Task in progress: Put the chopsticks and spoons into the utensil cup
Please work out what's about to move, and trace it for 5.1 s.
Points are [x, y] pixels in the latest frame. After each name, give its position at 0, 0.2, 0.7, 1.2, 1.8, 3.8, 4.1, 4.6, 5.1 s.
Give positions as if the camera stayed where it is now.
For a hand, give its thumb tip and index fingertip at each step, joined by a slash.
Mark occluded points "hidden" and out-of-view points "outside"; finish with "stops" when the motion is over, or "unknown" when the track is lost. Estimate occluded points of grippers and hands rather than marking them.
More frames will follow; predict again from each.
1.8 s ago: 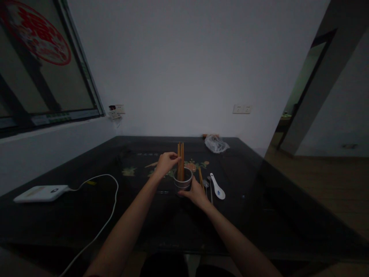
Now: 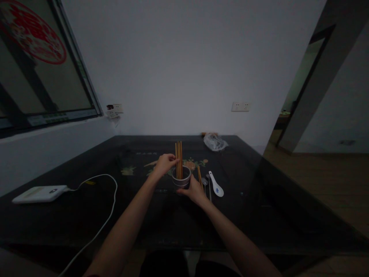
left hand: [179, 160]/[178, 162] [179, 159]/[178, 160] [171, 168]/[173, 169] [171, 172]/[175, 174] [167, 169]/[170, 170] [197, 211]/[204, 198] [196, 209]/[204, 197] [193, 200]/[197, 189] [199, 201]/[200, 198]
right hand: [178, 192]/[184, 173] [178, 192]/[184, 172] [178, 192]/[184, 173] [178, 192]/[184, 173] [186, 188]/[189, 169] [191, 172]/[194, 171] [196, 165]/[197, 163] [199, 170]/[198, 170] [197, 181]/[196, 181]

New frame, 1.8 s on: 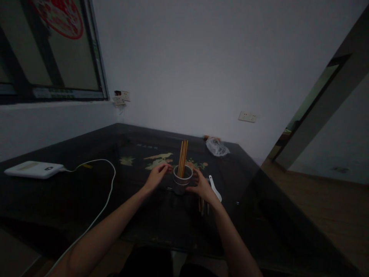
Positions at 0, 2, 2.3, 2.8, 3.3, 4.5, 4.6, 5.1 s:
pair of wooden chopsticks: [200, 199] [196, 190] [197, 177] [205, 178] [204, 182] [197, 148] [193, 153] [189, 159]
left hand: [170, 166]/[172, 168] [194, 213]/[203, 201] [193, 211]/[203, 200] [192, 201]/[198, 192] [198, 203]/[199, 201] [184, 191]/[179, 168] stops
right hand: [186, 188]/[191, 169] [191, 172]/[193, 173] [197, 166]/[198, 165] [204, 173]/[202, 173] [202, 184]/[200, 183] [195, 145]/[196, 146] [190, 150]/[192, 151] [187, 160]/[188, 160]

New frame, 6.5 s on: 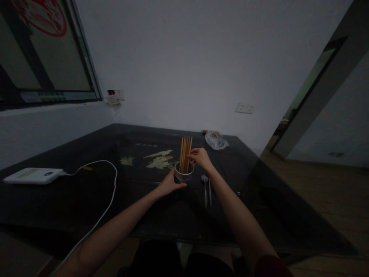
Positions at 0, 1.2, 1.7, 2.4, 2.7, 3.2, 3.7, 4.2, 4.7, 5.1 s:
metal spoon with broad handle: [205, 189] [205, 189] [205, 189] [205, 189] [205, 189] [205, 189] [204, 198] [204, 197] [203, 194] [201, 191]
left hand: [186, 185]/[182, 165] [188, 184]/[183, 166] [188, 184]/[184, 166] [179, 171]/[174, 159] [175, 171]/[177, 171] [218, 187]/[219, 186] [209, 185]/[207, 182] [208, 185]/[204, 183] [204, 182]/[202, 182] [204, 185]/[203, 183]
right hand: [185, 156]/[188, 156] [190, 157]/[190, 157] [200, 163]/[199, 162] [217, 174]/[215, 178] stops

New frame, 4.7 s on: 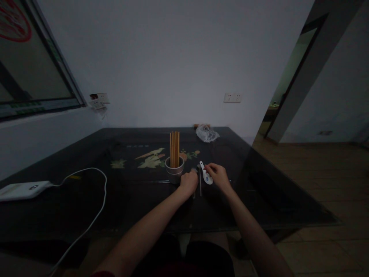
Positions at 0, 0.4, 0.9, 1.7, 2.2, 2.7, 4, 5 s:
metal spoon with broad handle: [194, 187] [192, 184] [201, 172] [157, 147] [167, 153] [172, 158] stops
left hand: [194, 175]/[193, 175] [194, 178]/[194, 176] [202, 177]/[201, 178] [158, 146]/[156, 144] [170, 153]/[166, 150] [171, 153]/[172, 155] [168, 154]/[169, 150] [183, 170]/[187, 169]
right hand: [206, 166]/[204, 170] [206, 166]/[204, 170] [214, 161]/[211, 163] [191, 151]/[189, 151] [176, 168]/[180, 156] [174, 176]/[179, 157] [174, 175]/[179, 158] [199, 166]/[200, 167]

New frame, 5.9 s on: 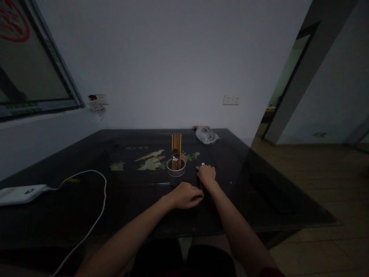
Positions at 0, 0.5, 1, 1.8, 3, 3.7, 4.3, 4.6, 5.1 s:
metal spoon with slim handle: [200, 181] [197, 176] [196, 163] [195, 147] [182, 160] [185, 160] stops
left hand: [200, 200]/[202, 200] [200, 200]/[202, 200] [198, 194]/[200, 194] [180, 180]/[168, 158] [179, 181]/[174, 163] [179, 181]/[173, 163] stops
right hand: [200, 171]/[200, 171] [196, 169]/[196, 170] [197, 155]/[198, 160] [199, 140]/[199, 144] [184, 156]/[183, 153] [185, 155]/[185, 152] [190, 151]/[192, 147] [195, 148]/[196, 144] [209, 151]/[206, 155]

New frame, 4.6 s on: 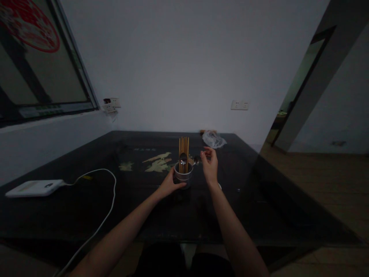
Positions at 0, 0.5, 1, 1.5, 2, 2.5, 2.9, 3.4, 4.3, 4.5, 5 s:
white ceramic soup spoon: [219, 185] [219, 185] [219, 185] [219, 185] [219, 185] [217, 183] [219, 183] [221, 188] [229, 178] [204, 159] [177, 154]
left hand: [186, 184]/[180, 165] [185, 183]/[179, 164] [182, 179]/[176, 161] [181, 178]/[184, 172] [215, 183]/[218, 182] [213, 182]/[217, 182] [214, 187]/[216, 185] [217, 191]/[218, 189] [226, 182]/[226, 178] [205, 165]/[201, 161] [176, 157]/[173, 156]
right hand: [203, 153]/[204, 149] [218, 156]/[214, 160] [213, 163]/[211, 169] [218, 161]/[215, 168] [220, 161]/[218, 167] [221, 161]/[218, 167] [221, 162]/[218, 168] [227, 160]/[223, 166] [231, 158]/[227, 165] [219, 161]/[217, 167] [198, 170]/[198, 166]

